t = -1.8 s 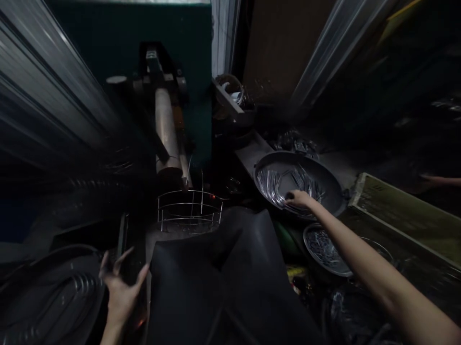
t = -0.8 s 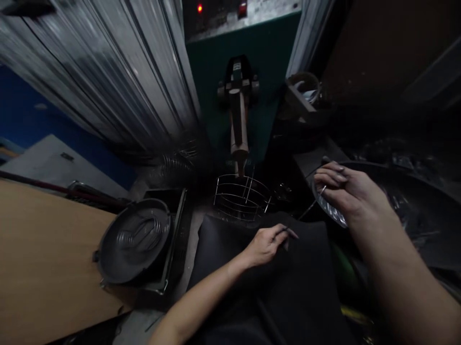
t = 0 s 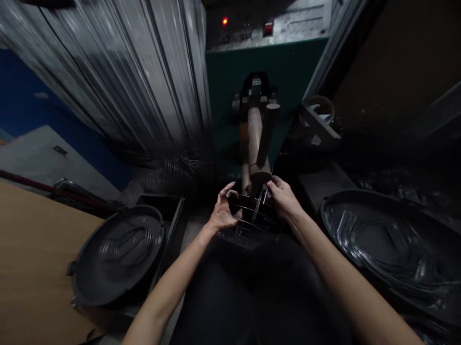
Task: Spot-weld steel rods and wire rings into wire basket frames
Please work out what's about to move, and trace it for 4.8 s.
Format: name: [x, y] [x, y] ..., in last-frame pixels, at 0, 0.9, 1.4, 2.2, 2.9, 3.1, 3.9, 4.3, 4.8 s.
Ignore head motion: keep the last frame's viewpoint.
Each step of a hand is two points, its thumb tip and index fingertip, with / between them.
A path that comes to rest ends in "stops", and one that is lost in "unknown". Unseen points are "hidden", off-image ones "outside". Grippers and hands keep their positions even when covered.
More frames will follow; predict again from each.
wire basket frame: [251, 215] [248, 218] [266, 256] [262, 289] [254, 287] [251, 282] [261, 285] [260, 256] [257, 221]
curved steel wire handle: [261, 199] [257, 203] [288, 194] [267, 228] [271, 243] [277, 244] [270, 230] [262, 216] hidden
left hand: [241, 210]/[232, 182] [232, 207]/[219, 181] [267, 300]/[288, 280] [277, 246]/[285, 245] [265, 235]/[271, 242] [265, 224]/[265, 212] [238, 311]/[247, 282] [250, 265]/[246, 232] [252, 227]/[241, 205]
right hand: [263, 178]/[264, 178] [252, 174]/[256, 177] [289, 205]/[292, 207] [262, 213]/[257, 205] [267, 293]/[262, 298] [280, 301]/[277, 307] [263, 252]/[264, 253] [253, 225]/[258, 224] [254, 184]/[262, 186]

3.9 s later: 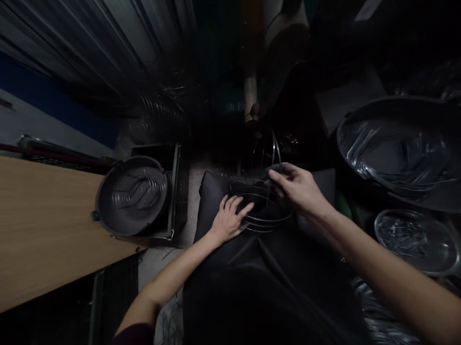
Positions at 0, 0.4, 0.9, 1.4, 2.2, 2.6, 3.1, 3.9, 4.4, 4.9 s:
wire basket frame: [263, 206] [261, 183] [259, 144] [257, 140] [251, 143] [247, 143] [254, 156] [303, 255] [276, 285] [273, 277]
curved steel wire handle: [276, 155] [267, 139] hidden hidden hidden hidden [273, 111] [311, 148] [274, 176] [269, 172]
left hand: [243, 226]/[250, 206] [253, 191]/[248, 162] [255, 154]/[241, 128] [252, 144]/[238, 111] [240, 139]/[222, 113] [236, 138]/[221, 116] [238, 170]/[234, 130] [256, 156]/[255, 177] [250, 183]/[257, 173] [251, 182]/[260, 172]
right hand: [268, 176]/[269, 178] [257, 149]/[263, 149] [259, 88]/[270, 95] [254, 91]/[265, 91] [257, 79]/[267, 86] [253, 82]/[257, 87] [280, 70]/[291, 83] [373, 172]/[340, 168] [299, 186]/[287, 178] [287, 183]/[274, 172]

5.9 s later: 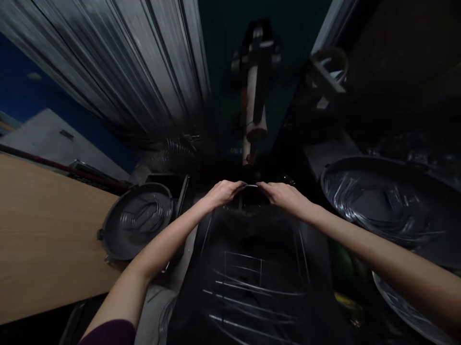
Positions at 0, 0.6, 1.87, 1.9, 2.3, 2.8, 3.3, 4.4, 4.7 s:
wire basket frame: [252, 297] [257, 268] [260, 266] [258, 265] [248, 261] [251, 260] [253, 257] [236, 194] [227, 191]
curved steel wire handle: [251, 186] [247, 173] [251, 163] [251, 162] [246, 162] [250, 163] [261, 163] [268, 180] [262, 181]
left hand: [243, 189]/[247, 186] [239, 176]/[242, 178] [240, 165]/[240, 171] [240, 165]/[239, 171] [235, 165]/[233, 171] [236, 166]/[236, 171] [196, 205]/[208, 209] [218, 184]/[222, 184] [213, 185]/[218, 183]
right hand: [265, 191]/[257, 186] [270, 180]/[261, 175] [262, 168]/[263, 169] [261, 168]/[262, 169] [257, 166]/[260, 168] [267, 166]/[268, 174] [301, 185]/[296, 192] [409, 290]/[431, 303] [318, 217]/[318, 216]

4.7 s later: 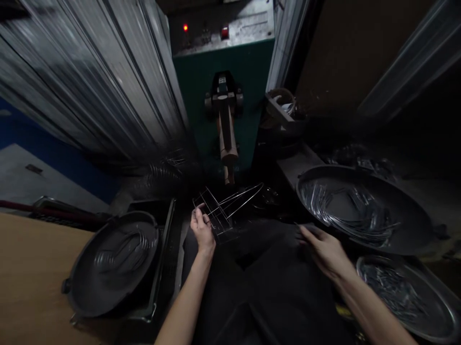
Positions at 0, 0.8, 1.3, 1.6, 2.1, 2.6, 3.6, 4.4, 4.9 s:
wire basket frame: [213, 213] [208, 210] [207, 210] [205, 211] [203, 208] [212, 221] [213, 228] [206, 210] [203, 208]
curved steel wire handle: [245, 199] [235, 194] [234, 193] [232, 195] [227, 193] [242, 245] [233, 205] [236, 194] [233, 193]
short steel rod: [297, 226] [236, 191] [234, 188] [233, 187] [230, 186] hidden hidden hidden hidden
short steel rod: hidden hidden hidden hidden hidden hidden hidden [245, 193] [236, 189]
left hand: [199, 208]/[204, 206] [188, 204]/[196, 203] [188, 200]/[197, 200] [188, 198]/[194, 197] [184, 192]/[190, 192] [223, 248]/[225, 245] [188, 226]/[199, 232] [186, 206]/[193, 212] [184, 201]/[192, 207]
right hand: [299, 228]/[299, 227] [235, 193]/[240, 193] [233, 189]/[240, 191] [233, 187]/[238, 189] [242, 195]/[245, 198] [226, 203]/[226, 207] [365, 274]/[379, 291] [244, 193]/[246, 197] [236, 191]/[240, 191]

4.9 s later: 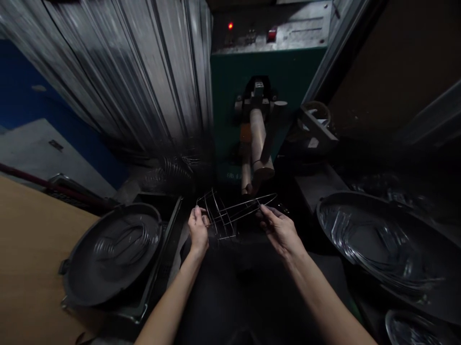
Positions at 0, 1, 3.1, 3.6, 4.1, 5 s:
wire basket frame: hidden hidden hidden hidden [180, 225] [262, 277]
left hand: [198, 205]/[204, 212] [199, 200]/[203, 208] [73, 312]/[71, 300] [114, 247]/[114, 246] [135, 216]/[146, 222] [241, 272]/[236, 246]

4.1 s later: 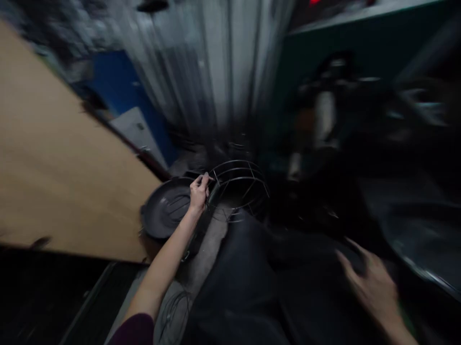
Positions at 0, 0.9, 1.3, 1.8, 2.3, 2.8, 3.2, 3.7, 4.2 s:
wire basket frame: [239, 187] [303, 250] [312, 259] [312, 259] [307, 248] [310, 211] [310, 197] [306, 188] [306, 191]
curved steel wire handle: hidden outside outside [396, 200] [324, 209] [318, 182] [316, 176] [314, 174] [316, 179]
left hand: [205, 175]/[209, 182] [282, 241]/[280, 220] [369, 241]/[375, 223] [345, 230]/[349, 242] [290, 241]/[286, 212] [297, 209]/[293, 178] [295, 198]/[291, 166] [294, 190]/[293, 158] [293, 188]/[294, 156]

